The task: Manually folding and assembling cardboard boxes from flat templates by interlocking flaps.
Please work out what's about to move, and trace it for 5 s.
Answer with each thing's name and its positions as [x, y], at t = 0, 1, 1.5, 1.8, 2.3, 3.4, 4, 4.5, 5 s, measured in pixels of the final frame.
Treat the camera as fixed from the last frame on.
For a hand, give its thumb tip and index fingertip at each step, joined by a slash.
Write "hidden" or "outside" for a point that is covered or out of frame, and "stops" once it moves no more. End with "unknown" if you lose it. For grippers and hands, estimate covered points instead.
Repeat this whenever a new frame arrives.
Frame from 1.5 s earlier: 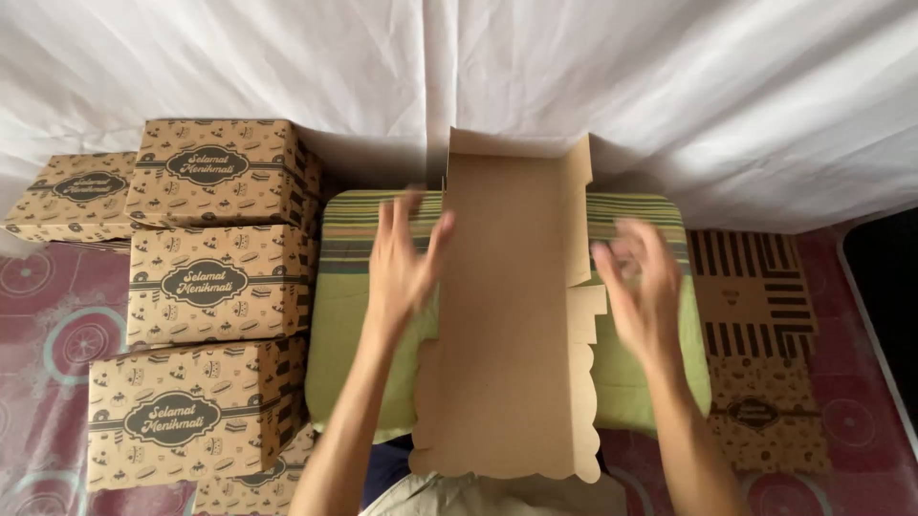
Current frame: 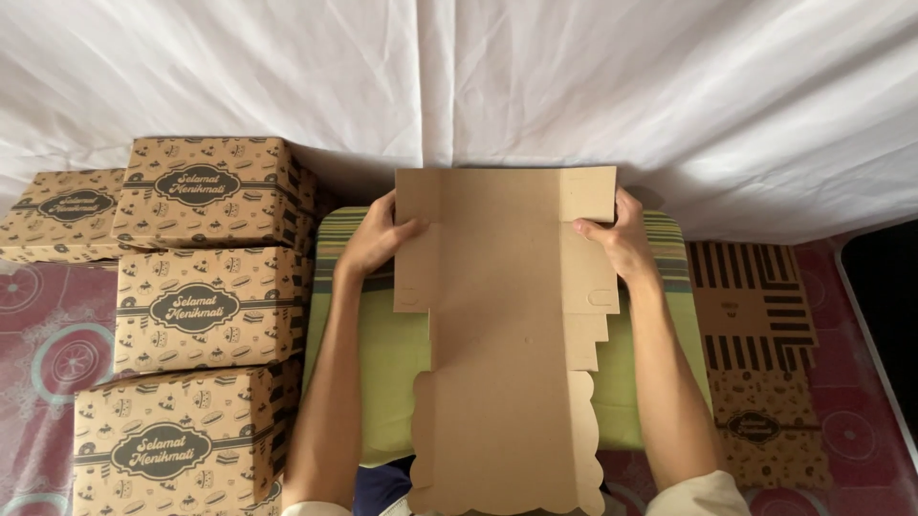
left hand: [426, 226]/[428, 201] [427, 207]/[438, 200] [428, 203]/[438, 203] [432, 207]/[439, 208] [375, 185]/[396, 168] [402, 213]/[400, 194] [425, 211]/[414, 199] [400, 196]/[382, 177] [393, 198]/[388, 189]
right hand: [568, 227]/[584, 204] [579, 204]/[587, 193] [593, 213]/[589, 198] [557, 216]/[529, 170] [520, 249]/[515, 249] [611, 209]/[623, 178] [596, 221]/[612, 210] [610, 223]/[614, 202] [610, 223]/[606, 207]

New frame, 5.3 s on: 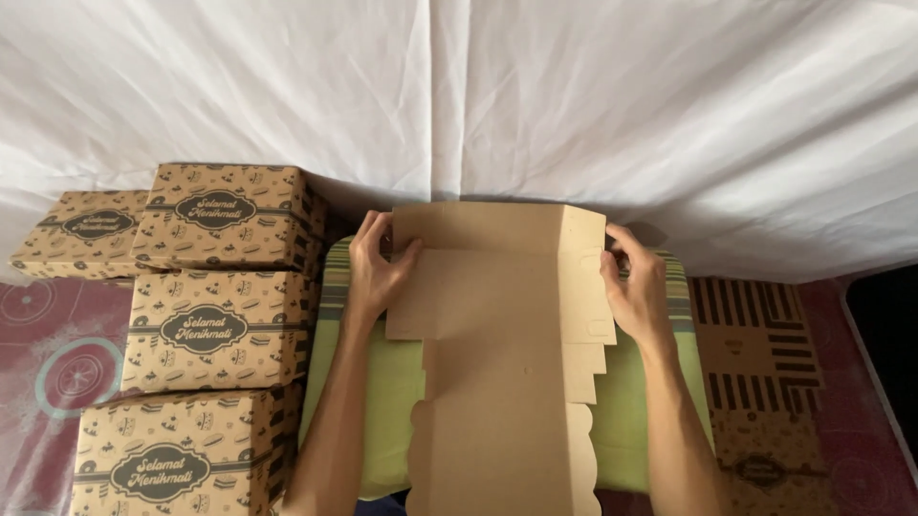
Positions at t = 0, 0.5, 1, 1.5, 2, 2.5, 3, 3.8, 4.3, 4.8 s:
brown cardboard box template with striped flaps: [498, 358] [499, 358] [508, 358] [514, 356] [509, 356] [511, 373] [508, 374] [506, 382] stops
left hand: [421, 237]/[409, 227] [423, 243]/[405, 208] [421, 240]/[419, 222] [421, 244]/[427, 227] [417, 244]/[421, 224] [414, 239]/[427, 222] [421, 246]/[431, 223] [448, 261]/[445, 228] [450, 259]/[449, 232] [447, 258]/[453, 252]
right hand: [604, 255]/[600, 229] [600, 260]/[602, 224] [600, 267]/[613, 230] [584, 274]/[601, 221] [591, 264]/[611, 225] [603, 263]/[613, 232] [581, 277]/[603, 224] [556, 277]/[546, 268] [553, 279]/[544, 269] [585, 250]/[571, 232]

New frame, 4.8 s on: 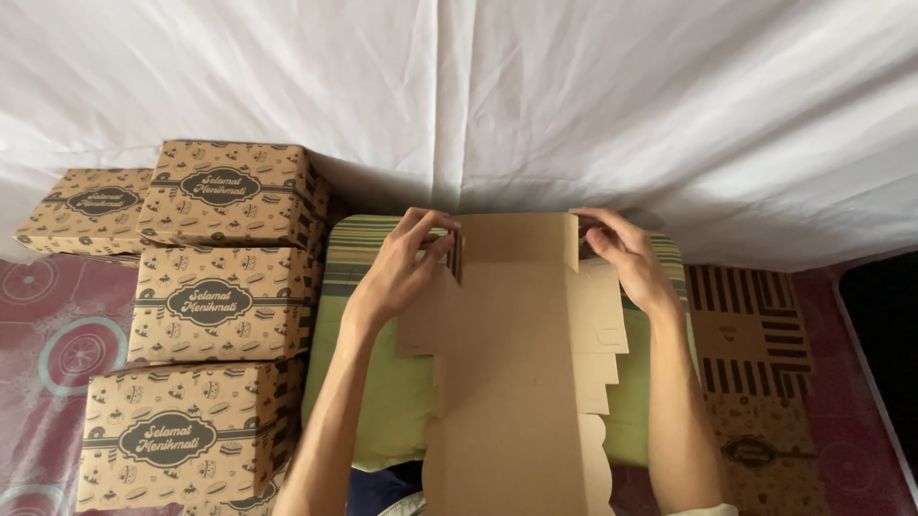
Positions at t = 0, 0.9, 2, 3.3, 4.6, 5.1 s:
brown cardboard box template with striped flaps: [509, 363] [515, 379] [514, 360] [503, 343] stops
left hand: [451, 236]/[457, 231] [476, 288]/[431, 246] [458, 238]/[456, 212] [463, 232]/[490, 215] stops
right hand: [587, 233]/[574, 214] [582, 275]/[578, 236] [577, 234]/[570, 209] [595, 235]/[592, 219] [570, 238]/[585, 222] [576, 237]/[583, 221]

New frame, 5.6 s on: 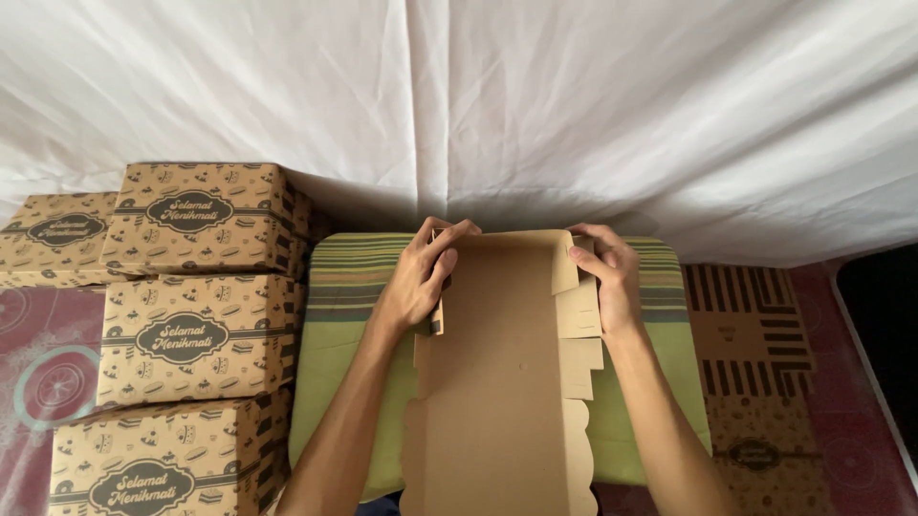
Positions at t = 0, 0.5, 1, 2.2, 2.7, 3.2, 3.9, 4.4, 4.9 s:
left hand: [449, 250]/[478, 229] [451, 252]/[478, 227] [450, 251]/[477, 225] [456, 250]/[480, 224] [454, 251]/[479, 224] [454, 251]/[478, 223] [547, 267]/[538, 268] [559, 245]/[557, 248] [558, 246]/[563, 258]
right hand: [568, 251]/[572, 231] [574, 250]/[576, 229] [570, 251]/[571, 240] [570, 253]/[575, 226] [564, 253]/[590, 217] [561, 267]/[596, 224] [560, 248]/[570, 251] [567, 249]/[572, 247] [569, 249]/[574, 244]

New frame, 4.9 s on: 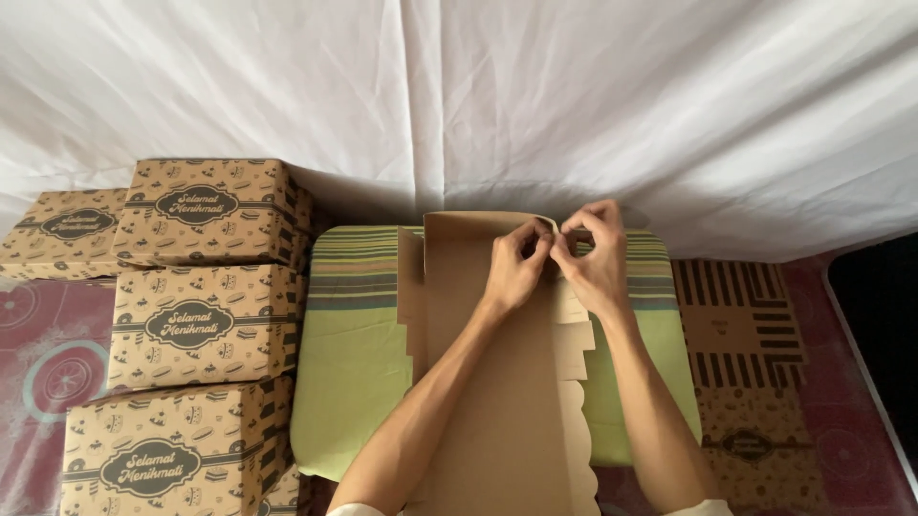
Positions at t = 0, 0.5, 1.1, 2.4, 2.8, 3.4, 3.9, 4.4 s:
left hand: [548, 238]/[552, 250] [540, 236]/[544, 247] [540, 235]/[543, 246] [552, 232]/[555, 245] [546, 233]/[553, 245] [540, 238]/[541, 252] [534, 224]/[538, 239] [537, 236]/[536, 248]
right hand: [558, 240]/[563, 236] [550, 229]/[563, 232] [558, 238]/[564, 242] [561, 245]/[575, 248] [559, 248]/[574, 244] [555, 230]/[556, 208] stops

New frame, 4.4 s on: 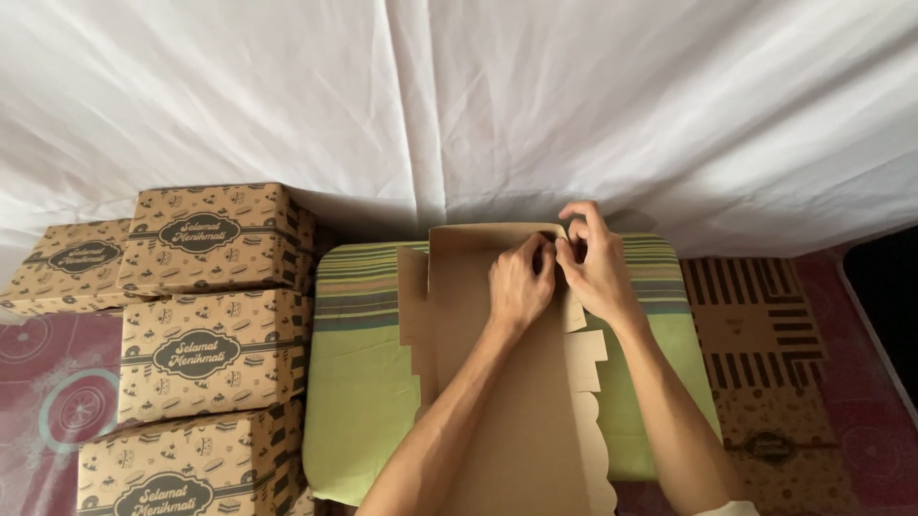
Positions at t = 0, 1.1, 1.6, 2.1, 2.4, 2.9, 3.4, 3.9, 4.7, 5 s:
brown cardboard box template with striped flaps: [503, 367] [506, 368] [513, 374] [512, 380] stops
left hand: [547, 249]/[545, 260] [443, 271]/[412, 246] [418, 264]/[413, 250] [412, 261]/[414, 236] [430, 262]/[424, 243] [431, 261]/[421, 246] [432, 263]/[424, 247] [433, 264]/[426, 250] [430, 274]/[426, 259] [430, 279]/[423, 253]
right hand: [568, 244]/[559, 219] [559, 243]/[551, 217] [449, 281]/[427, 261] [448, 281]/[433, 252] [445, 283]/[442, 255] [440, 286]/[441, 261] [448, 280]/[444, 260] [439, 282]/[437, 257] stops

